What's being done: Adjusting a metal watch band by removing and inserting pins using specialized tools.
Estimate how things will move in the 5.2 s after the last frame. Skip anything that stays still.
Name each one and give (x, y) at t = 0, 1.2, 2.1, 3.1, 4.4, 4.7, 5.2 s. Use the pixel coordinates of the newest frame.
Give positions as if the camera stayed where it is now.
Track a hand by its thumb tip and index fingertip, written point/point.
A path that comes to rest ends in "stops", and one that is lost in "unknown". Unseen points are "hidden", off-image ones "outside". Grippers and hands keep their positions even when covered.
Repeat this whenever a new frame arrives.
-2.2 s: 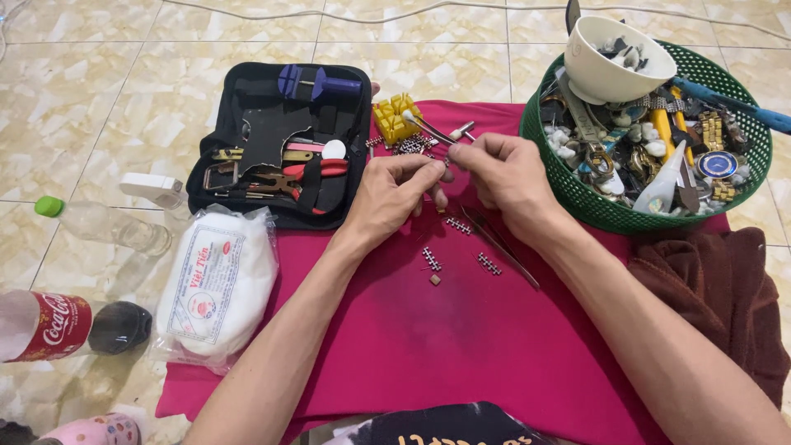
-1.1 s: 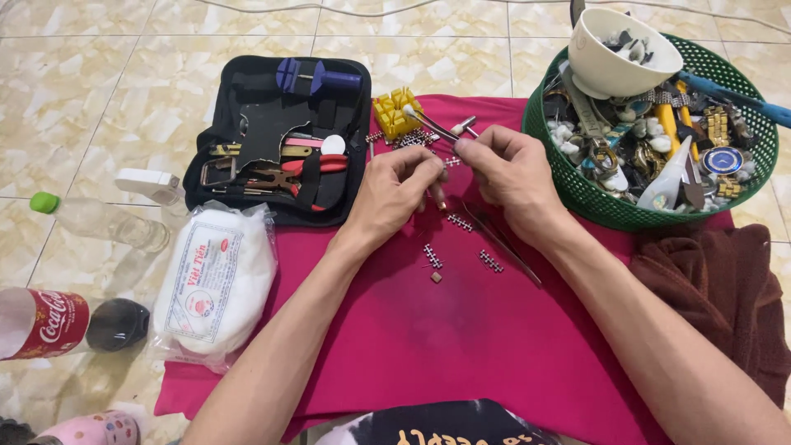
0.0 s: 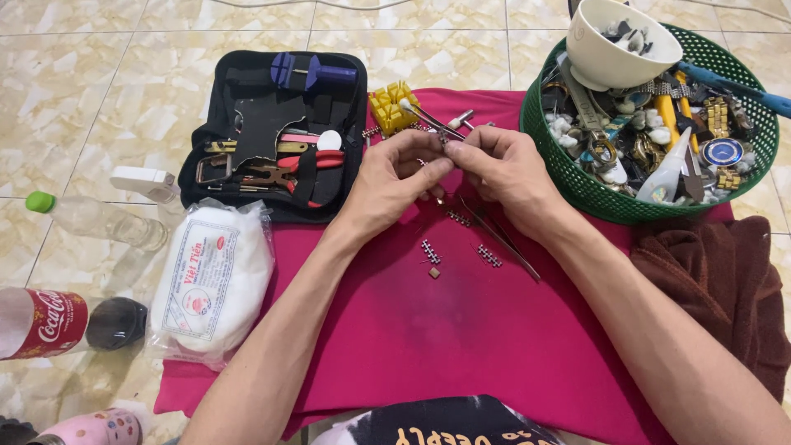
short metal watch band piece: (442, 140) (443, 147) (439, 151) (439, 152) (442, 150) (438, 156) (436, 155)
left hand: (452, 164)/(448, 147) (441, 158)/(447, 172) (436, 164)/(442, 175) (437, 165)/(445, 174) (439, 164)/(445, 175) (439, 166)/(443, 177) (434, 166)/(437, 178)
right hand: (450, 148)/(456, 162) (454, 148)/(451, 147) (447, 153)/(452, 163) (448, 150)/(453, 160) (452, 146)/(455, 159) (447, 154)/(448, 167) (441, 156)/(447, 171)

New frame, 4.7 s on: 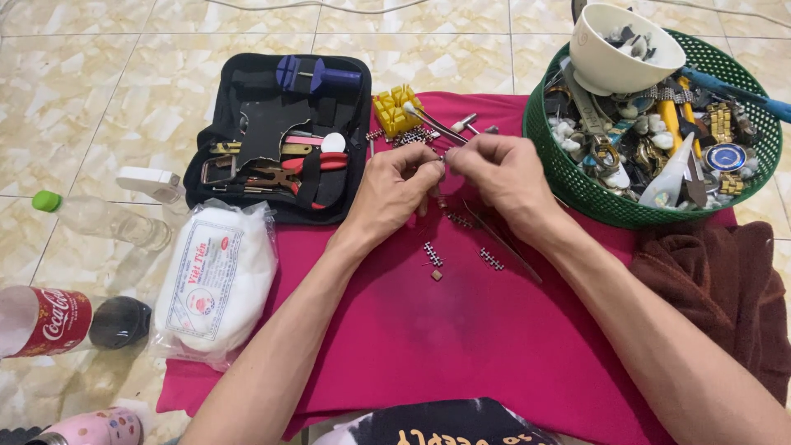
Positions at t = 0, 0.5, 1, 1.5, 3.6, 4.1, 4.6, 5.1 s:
left hand: (443, 168)/(447, 180) (437, 169)/(440, 181) (440, 170)/(444, 181) (440, 170)/(445, 182) (450, 177)/(439, 199) stops

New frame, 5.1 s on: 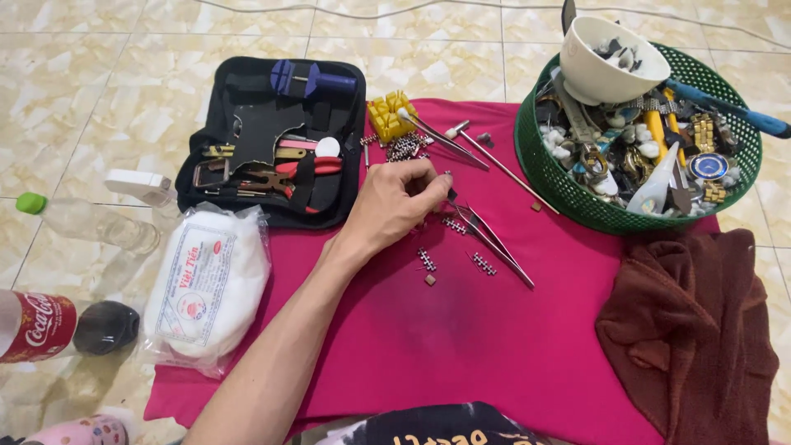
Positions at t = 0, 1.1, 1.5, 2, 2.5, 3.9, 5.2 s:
left hand: (449, 183)/(438, 202) (441, 162)/(442, 183) (441, 166)/(445, 186) (446, 176)/(452, 191) (449, 183)/(452, 195) (438, 174)/(446, 189) (439, 170)/(447, 186)
right hand: outside (450, 171)/(444, 172) (453, 167)/(448, 173) (458, 166)/(458, 178) (458, 164)/(455, 171) (453, 169)/(452, 176) (455, 162)/(455, 172)

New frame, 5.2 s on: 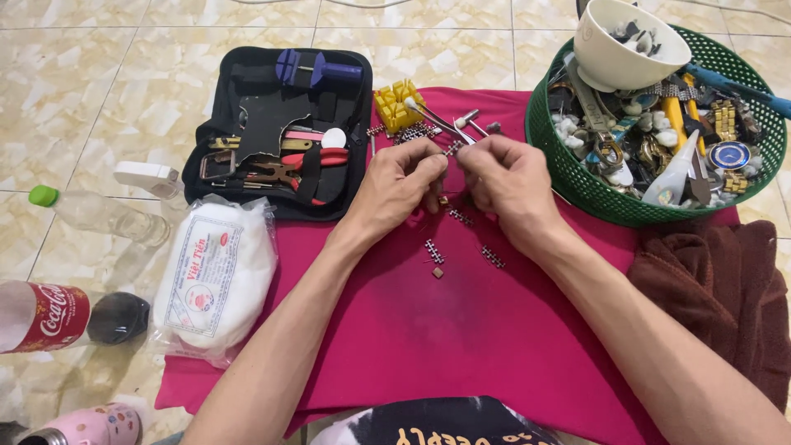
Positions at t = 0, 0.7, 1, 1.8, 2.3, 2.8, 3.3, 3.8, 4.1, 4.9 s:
left hand: (445, 162)/(453, 178) (442, 162)/(447, 179) (445, 160)/(451, 175) (444, 165)/(450, 178) (441, 165)/(443, 184) (446, 156)/(441, 176) (440, 164)/(434, 182) stops

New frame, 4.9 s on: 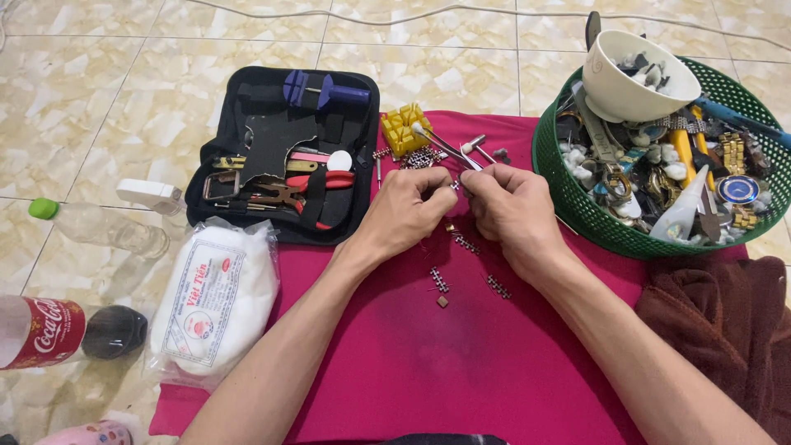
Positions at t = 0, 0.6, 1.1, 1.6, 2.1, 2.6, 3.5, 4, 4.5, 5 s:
short metal watch band piece: (455, 184) (452, 183) (453, 178) (451, 183) (453, 187) (449, 171) (449, 194) (449, 207) stops
metal watch band link segment: (439, 281) (439, 281) (439, 281) (439, 281) (439, 281) (439, 281) (439, 281) (439, 281) (436, 280) (435, 249)
left hand: (451, 191)/(442, 208) (450, 193)/(442, 210) (447, 190)/(439, 208) (449, 192)/(440, 209) (448, 193)/(439, 211) (441, 172)/(439, 205) (464, 201)/(457, 213) (455, 184)/(456, 182) (385, 146)/(398, 138) (388, 149)/(392, 123)
right hand: (462, 179)/(463, 193) (459, 180)/(461, 199) (456, 182)/(460, 202) (457, 183)/(464, 201) (463, 181)/(465, 200) (481, 176)/(478, 194) (491, 291)/(490, 282) (494, 293)/(484, 286) (439, 275)/(441, 233) (457, 195)/(464, 173)

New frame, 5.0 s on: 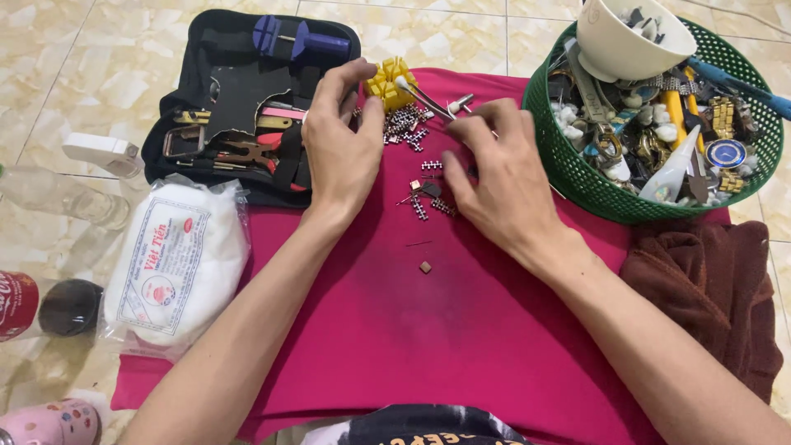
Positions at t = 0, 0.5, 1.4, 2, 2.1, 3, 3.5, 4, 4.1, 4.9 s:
bunch of metal watch band links: (404, 126) (404, 126) (393, 122) (397, 131) (396, 133) (411, 203) (417, 222) (428, 221) stops
left hand: (369, 100)/(375, 70) (383, 115)/(380, 53) (380, 136)/(365, 112) (379, 138)/(381, 128) (377, 133)/(378, 130) (338, 114)/(364, 83) (352, 113)/(371, 86) (357, 117)/(375, 58) (356, 119)/(381, 60) (358, 118)/(372, 56)
right hand: (445, 152)/(452, 128) (453, 131)/(463, 100) (397, 158)/(399, 127) (398, 164)/(398, 131) (398, 166)/(398, 134) (394, 221)/(399, 183) (390, 235)/(393, 214) (441, 170)/(424, 168) (467, 173)/(439, 159) (441, 182)/(431, 178)

